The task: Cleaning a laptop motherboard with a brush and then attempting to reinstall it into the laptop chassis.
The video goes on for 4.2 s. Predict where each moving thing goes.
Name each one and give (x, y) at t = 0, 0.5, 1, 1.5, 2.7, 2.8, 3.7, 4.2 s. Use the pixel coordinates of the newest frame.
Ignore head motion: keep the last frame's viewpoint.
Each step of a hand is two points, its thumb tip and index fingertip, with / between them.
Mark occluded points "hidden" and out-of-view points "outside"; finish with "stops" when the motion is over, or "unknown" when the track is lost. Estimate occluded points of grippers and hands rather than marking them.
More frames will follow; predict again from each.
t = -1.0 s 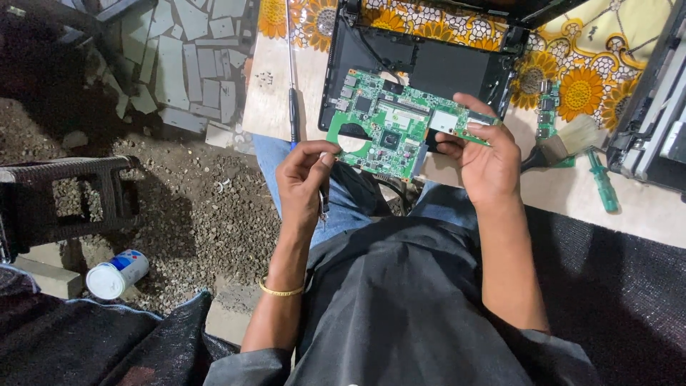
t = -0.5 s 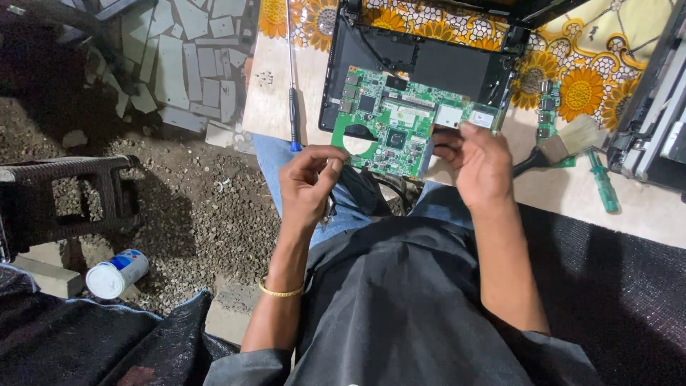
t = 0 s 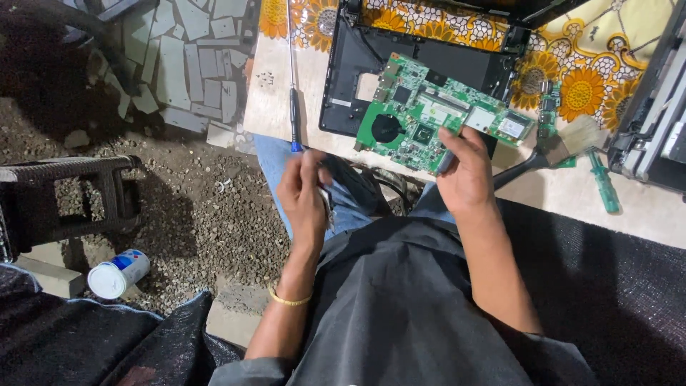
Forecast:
green laptop motherboard: (431, 116) (444, 110) (416, 97) (404, 85) (407, 101) (408, 109) (403, 126) (395, 129)
silver laptop cooling fan: (324, 199) (324, 209) (336, 96) (292, 89) (340, 181) (343, 186) (337, 193) (319, 180)
left hand: (307, 154)/(325, 157) (324, 208)/(324, 191) (320, 91)/(309, 74) (274, 89)/(261, 77) (339, 146)/(362, 122) (342, 154)/(365, 129) (348, 157)/(364, 152) (330, 135)/(333, 131)
right hand: (448, 132)/(451, 139) (453, 124)/(460, 133) (428, 106)/(446, 100) (413, 95)/(430, 85) (429, 106)/(425, 106) (432, 111)/(425, 111) (484, 93)/(465, 76) (442, 131)/(439, 122)

